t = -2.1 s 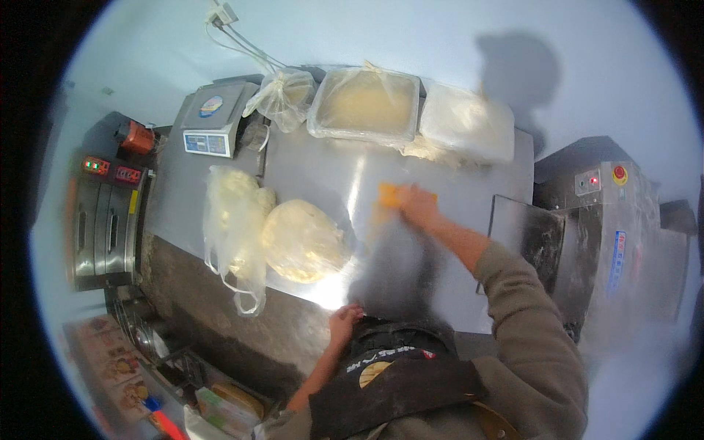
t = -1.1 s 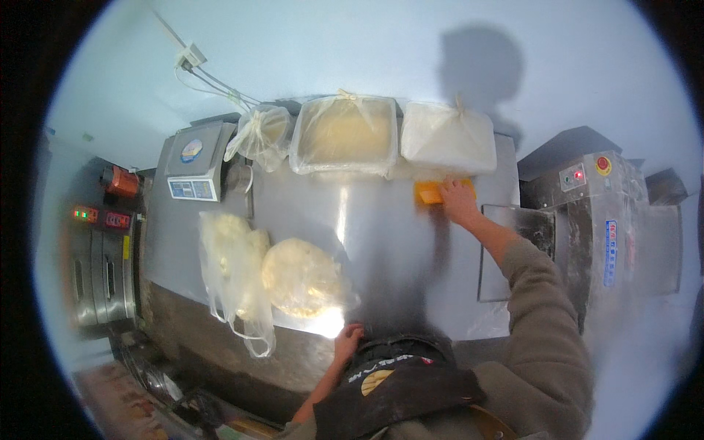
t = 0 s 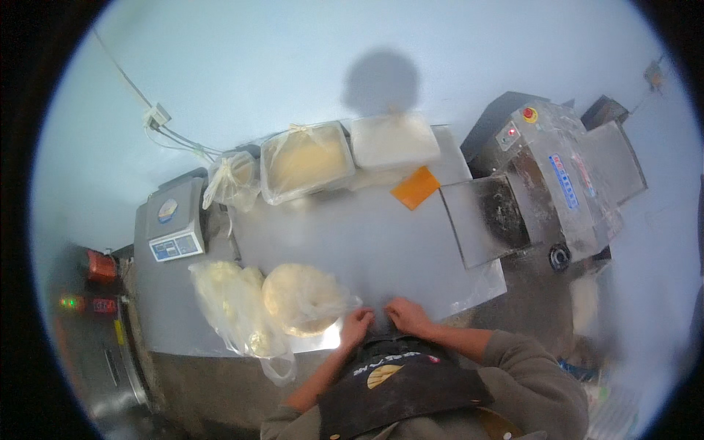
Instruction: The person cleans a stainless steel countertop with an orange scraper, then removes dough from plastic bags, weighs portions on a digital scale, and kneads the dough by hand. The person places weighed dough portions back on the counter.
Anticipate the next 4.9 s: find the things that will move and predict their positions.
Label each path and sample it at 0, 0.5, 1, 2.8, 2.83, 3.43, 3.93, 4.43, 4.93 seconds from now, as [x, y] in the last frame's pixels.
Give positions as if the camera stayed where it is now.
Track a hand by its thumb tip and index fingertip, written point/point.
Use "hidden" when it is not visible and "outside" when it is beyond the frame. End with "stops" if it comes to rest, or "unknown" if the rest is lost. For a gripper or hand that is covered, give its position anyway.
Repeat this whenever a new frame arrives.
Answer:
clear plastic bag: [242, 308] [242, 308] [242, 308] [211, 300] [209, 299] [208, 299] [211, 315] [212, 297] [241, 302]
clear plastic bag: [231, 308] [231, 308] [231, 308] [206, 299] [205, 298] [205, 297] [206, 313] [206, 295] [222, 295]
herb-flecked dough piece: [224, 293] [224, 293] [224, 293] [224, 293] [224, 293] [224, 290] [227, 307] [224, 305] [237, 276]
left hand: [370, 315]/[372, 313] [336, 292]/[345, 282] [321, 319]/[362, 287] [231, 332]/[227, 327] [229, 332]/[225, 326] [222, 325]/[221, 319] [221, 332]/[212, 321] [216, 324]/[219, 312] [207, 321]/[215, 306]
right hand: [390, 314]/[387, 309] [333, 318]/[331, 305] [397, 263]/[402, 252] [239, 337]/[228, 320] [238, 335]/[229, 319] [228, 323]/[229, 310] [210, 311]/[212, 301] [168, 307]/[164, 306] [239, 321]/[231, 292]

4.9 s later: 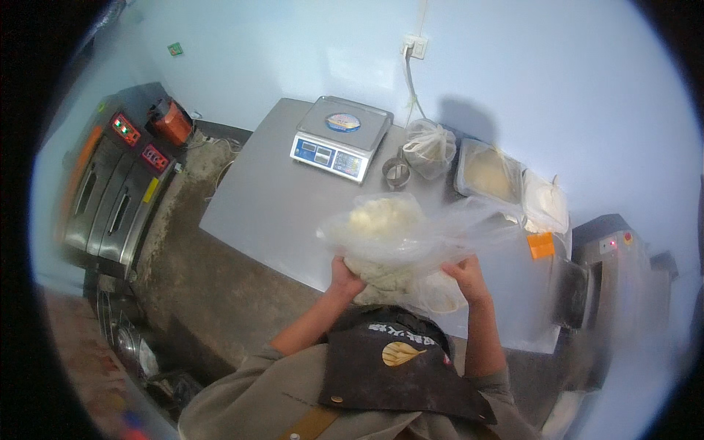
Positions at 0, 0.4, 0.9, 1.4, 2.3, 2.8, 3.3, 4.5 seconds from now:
clear plastic bag: [405, 249] [421, 262] [441, 263] [450, 271] [405, 253] [399, 267] [374, 256] [296, 219]
clear plastic bag: [383, 231] [386, 262] [403, 267] [398, 272] [362, 264] [315, 251] [297, 246] [279, 198]
herb-flecked dough piece: [383, 273] [408, 281] [434, 290] [454, 296] [416, 257] [400, 271] [370, 255] [286, 217]
herb-flecked dough piece: [382, 223] [397, 241] [406, 248] [402, 262] [372, 285] [312, 272] [299, 264] [275, 211]
left hand: [347, 244]/[366, 236] [361, 255]/[382, 250] [378, 258]/[397, 257] [376, 256]/[394, 257] [346, 279]/[363, 275] [297, 278]/[307, 273] [288, 265]/[292, 263] [277, 252]/[267, 243]
right hand: [445, 264]/[442, 236] [435, 251]/[429, 243] [416, 260]/[408, 253] [425, 268]/[417, 261] [398, 273]/[408, 254] [390, 298]/[401, 262] [360, 305]/[369, 268] [306, 264]/[310, 242]

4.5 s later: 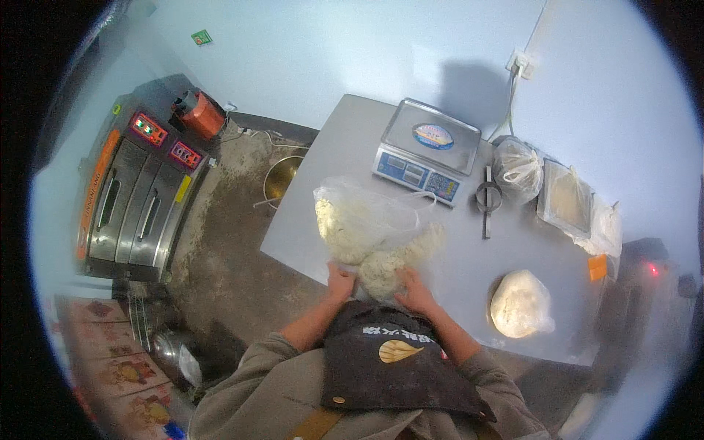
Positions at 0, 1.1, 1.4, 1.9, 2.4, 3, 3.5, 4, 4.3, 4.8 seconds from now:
clear plastic bag: [403, 262] [435, 266] [438, 269] [437, 268] [423, 265] [422, 262] [434, 285] [433, 288] [437, 293] [445, 294]
herb-flecked dough piece: [396, 264] [427, 264] [427, 264] [427, 264] [408, 265] [413, 265] [426, 278] [424, 277] [427, 281] [439, 284]
herb-flecked dough piece: [350, 229] [368, 237] stops
left hand: [354, 275]/[341, 263] [436, 298]/[440, 284] [408, 281]/[411, 284] [366, 280]/[364, 271] [449, 320]/[459, 305] [404, 272]/[391, 257] [420, 282]/[412, 263] [435, 284]/[431, 261] [436, 288]/[434, 271] [434, 295]/[431, 274]
right hand: [395, 293]/[397, 270] [477, 263]/[466, 264] [489, 274]/[484, 273] [414, 277]/[410, 269] [419, 253]/[416, 250] [415, 269]/[413, 257] [429, 279]/[428, 268] [446, 253]/[446, 250] [448, 258]/[445, 261] [455, 274]/[457, 274]

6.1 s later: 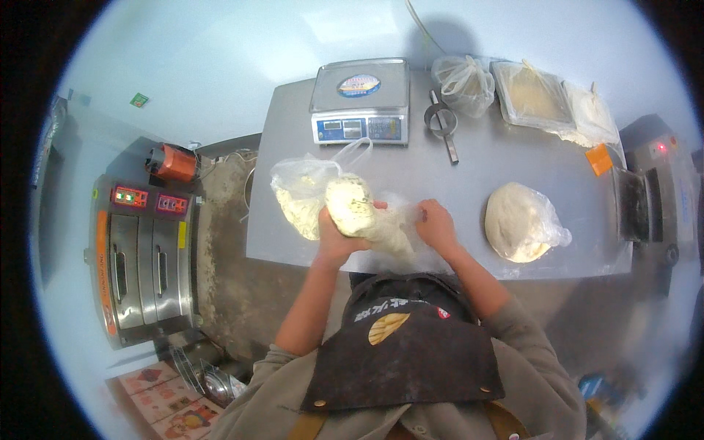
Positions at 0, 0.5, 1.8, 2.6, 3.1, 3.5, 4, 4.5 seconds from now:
clear plastic bag: [398, 233] [415, 228] [435, 163] stops
herb-flecked dough piece: [361, 213] [305, 220] [339, 212] [364, 213] [386, 222] [395, 239] [408, 239] [406, 239]
left hand: [379, 242]/[367, 196] [244, 242]/[262, 176] [254, 212]/[267, 172] [335, 245]/[326, 186] [368, 250]/[366, 211] [334, 256]/[334, 203] [364, 239]/[371, 206] [388, 244]/[384, 197]
right hand: [422, 220]/[420, 210] [448, 219]/[450, 214] [406, 205]/[405, 198] [411, 193]/[411, 189] [400, 199]/[404, 196] [454, 185]/[406, 194] [428, 202]/[385, 217] [421, 198]/[388, 205]

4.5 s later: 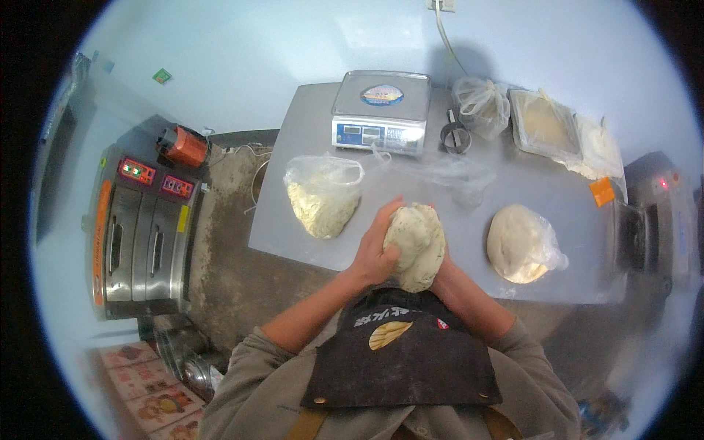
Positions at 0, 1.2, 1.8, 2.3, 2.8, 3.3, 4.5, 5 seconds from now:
clear plastic bag: [323, 191] [323, 191] [323, 191] [323, 191] [316, 180] [318, 192] [365, 217] [428, 221]
herb-flecked dough piece: [415, 244] [407, 223] [394, 217] [408, 159] [368, 82] [360, 88] stops
herb-flecked dough piece: [323, 206] [323, 206] [323, 206] [323, 206] [323, 206] [323, 206] [355, 220] [424, 215]
left hand: [400, 244]/[398, 201] [405, 228]/[388, 193] [374, 233]/[381, 218] [398, 171]/[389, 154] [300, 177]/[294, 166] [294, 186]/[289, 175] [401, 237]/[399, 253] [435, 253]/[456, 226]
right hand: [432, 207]/[401, 210] [412, 208]/[413, 199] [435, 210]/[417, 204] [451, 157]/[432, 156] [399, 74]/[391, 77] [378, 92]/[374, 98] [356, 252]/[355, 239] [413, 225]/[424, 210]

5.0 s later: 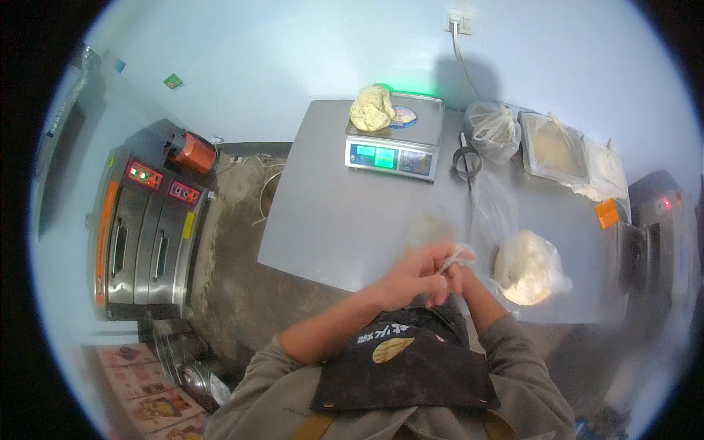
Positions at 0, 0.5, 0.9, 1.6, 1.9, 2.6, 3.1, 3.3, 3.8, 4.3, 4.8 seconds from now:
clear plastic bag: [438, 244] [438, 251] [436, 284] [440, 284] [440, 283] [416, 275] [415, 279] [405, 284] [395, 277] [405, 277] [405, 277]
herb-flecked dough piece: [432, 236] [426, 259] [419, 274] [415, 275] [415, 277] [416, 275] [420, 275] [428, 278] [512, 206] [475, 203] [441, 228]
left hand: [451, 285]/[471, 258] [400, 237]/[406, 241] [402, 238]/[407, 241] [403, 236]/[411, 242] [401, 241]/[405, 244] [381, 267]/[379, 267] [385, 274]/[381, 269] [384, 272]/[380, 267] [344, 258]/[339, 254] [426, 220]/[432, 197] [406, 227]/[410, 207]
right hand: [423, 247]/[434, 233] [429, 236]/[436, 223] [422, 256]/[425, 246] [406, 256]/[410, 244] [401, 257]/[401, 245] [418, 274]/[416, 260] [426, 278]/[423, 266] [438, 282]/[434, 267] [561, 202]/[565, 166] [504, 189]/[498, 166] [489, 218]/[470, 205]

